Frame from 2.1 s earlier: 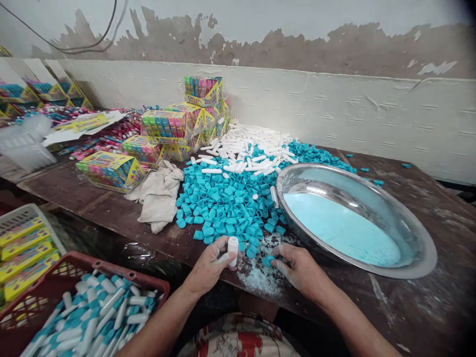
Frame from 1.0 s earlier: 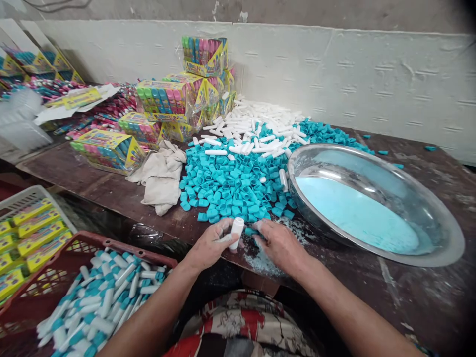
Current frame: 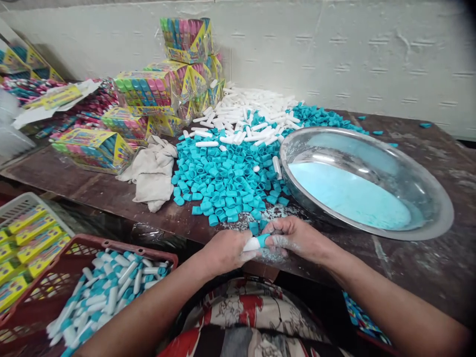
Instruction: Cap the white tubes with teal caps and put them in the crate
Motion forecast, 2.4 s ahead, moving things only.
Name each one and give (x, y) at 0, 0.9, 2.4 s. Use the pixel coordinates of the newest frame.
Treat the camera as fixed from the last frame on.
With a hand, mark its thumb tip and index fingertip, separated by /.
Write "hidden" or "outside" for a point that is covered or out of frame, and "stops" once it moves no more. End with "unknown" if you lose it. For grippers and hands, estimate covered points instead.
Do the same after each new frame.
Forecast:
white plastic tubes: (251, 244) (224, 219) (251, 235)
teal cap: (263, 240) (233, 212) (260, 230)
left hand: (259, 254)/(250, 250) (233, 218)/(225, 221) (255, 236)/(249, 237)
right hand: (265, 244)/(266, 245) (265, 220)/(261, 223) (274, 222)/(276, 224)

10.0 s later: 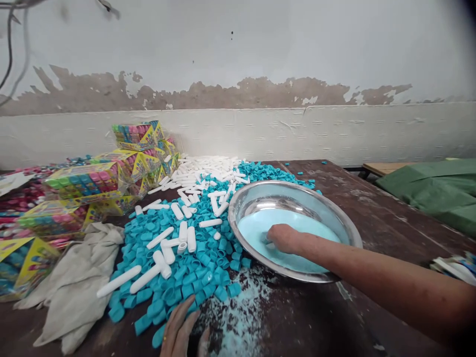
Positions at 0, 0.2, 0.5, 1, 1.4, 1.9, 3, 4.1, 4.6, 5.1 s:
white plastic tubes: (266, 238) (263, 242) (273, 244) (266, 245) (271, 245) (279, 231) (158, 305) outside outside outside
right hand: (274, 245)/(275, 249) (273, 250)/(270, 249) (279, 241)/(276, 247) (275, 247)/(271, 247) (271, 250)/(266, 250) (284, 240)/(282, 241) (272, 283)/(262, 269) (194, 317)/(191, 311) (173, 324)/(169, 314) (179, 314)/(176, 313)

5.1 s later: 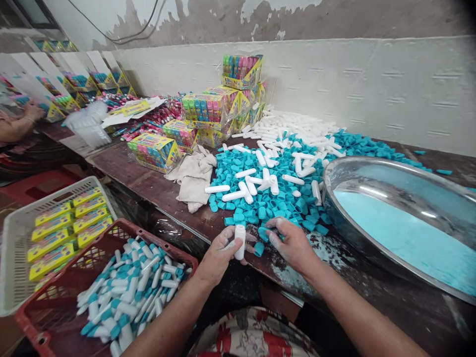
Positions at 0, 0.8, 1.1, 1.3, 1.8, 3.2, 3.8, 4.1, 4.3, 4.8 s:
white plastic tubes: (239, 241) (267, 260) (271, 270) (277, 276) (259, 249) (262, 272) hidden hidden hidden hidden
teal cap: (263, 234) (281, 249) (289, 264) (293, 273) (271, 244) (270, 267) hidden hidden hidden hidden
white plastic tubes: hidden hidden hidden hidden hidden hidden (233, 198) (238, 195) (246, 205) (375, 245)
left hand: (244, 236)/(247, 234) (274, 264)/(273, 267) (283, 279)/(273, 279) (283, 281)/(273, 272) (259, 253)/(253, 251) (261, 273)/(260, 267) (179, 245)/(176, 223) (234, 202)/(240, 193) (250, 206)/(251, 204) (319, 258)/(316, 240)
right hand: (267, 231)/(263, 229) (288, 249)/(288, 247) (291, 267)/(288, 263) (295, 273)/(298, 276) (281, 254)/(276, 255) (272, 271)/(272, 275) (300, 276)/(289, 258) (304, 278)/(293, 266) (304, 268)/(293, 255) (383, 257)/(363, 247)

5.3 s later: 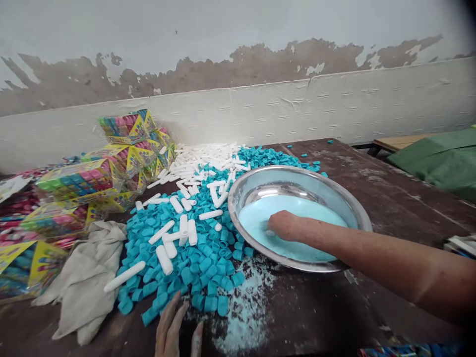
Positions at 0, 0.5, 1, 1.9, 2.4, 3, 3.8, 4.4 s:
white plastic tubes: (265, 249) (275, 230) (265, 229) (278, 218) (290, 211) (263, 240) (152, 327) (198, 325)
right hand: (275, 232)/(274, 238) (283, 231)/(280, 235) (276, 236)/(271, 235) (284, 229)/(281, 228) (306, 227)/(283, 211) (301, 233)/(298, 231) (230, 301)/(214, 308) (226, 301)/(229, 294)

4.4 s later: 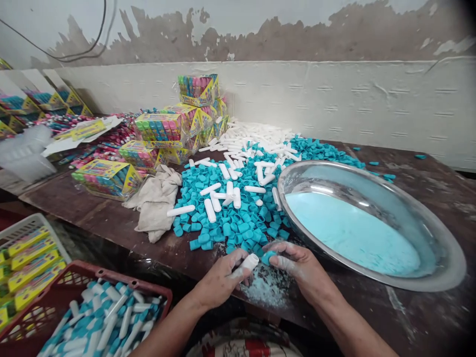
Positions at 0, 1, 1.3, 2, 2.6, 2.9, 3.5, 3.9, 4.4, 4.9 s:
white plastic tubes: (248, 265) (267, 272) (247, 267) (201, 253) (228, 261) (231, 261) (241, 273) hidden hidden hidden
teal cap: (269, 258) (279, 268) (271, 267) (207, 242) (236, 254) (242, 256) hidden hidden hidden hidden
teal cap: hidden hidden hidden hidden (245, 254) (263, 252) (248, 268) hidden hidden hidden
white plastic tubes: hidden hidden hidden hidden hidden hidden hidden (210, 211) (217, 200) (248, 266)
left hand: (251, 269)/(252, 273) (262, 277)/(261, 271) unknown
right hand: (269, 260)/(270, 257) (277, 269)/(282, 269) (271, 269)/(276, 271) (235, 253)/(235, 253) (244, 262)/(238, 258) (261, 255)/(265, 255) (243, 270)/(251, 270) unknown

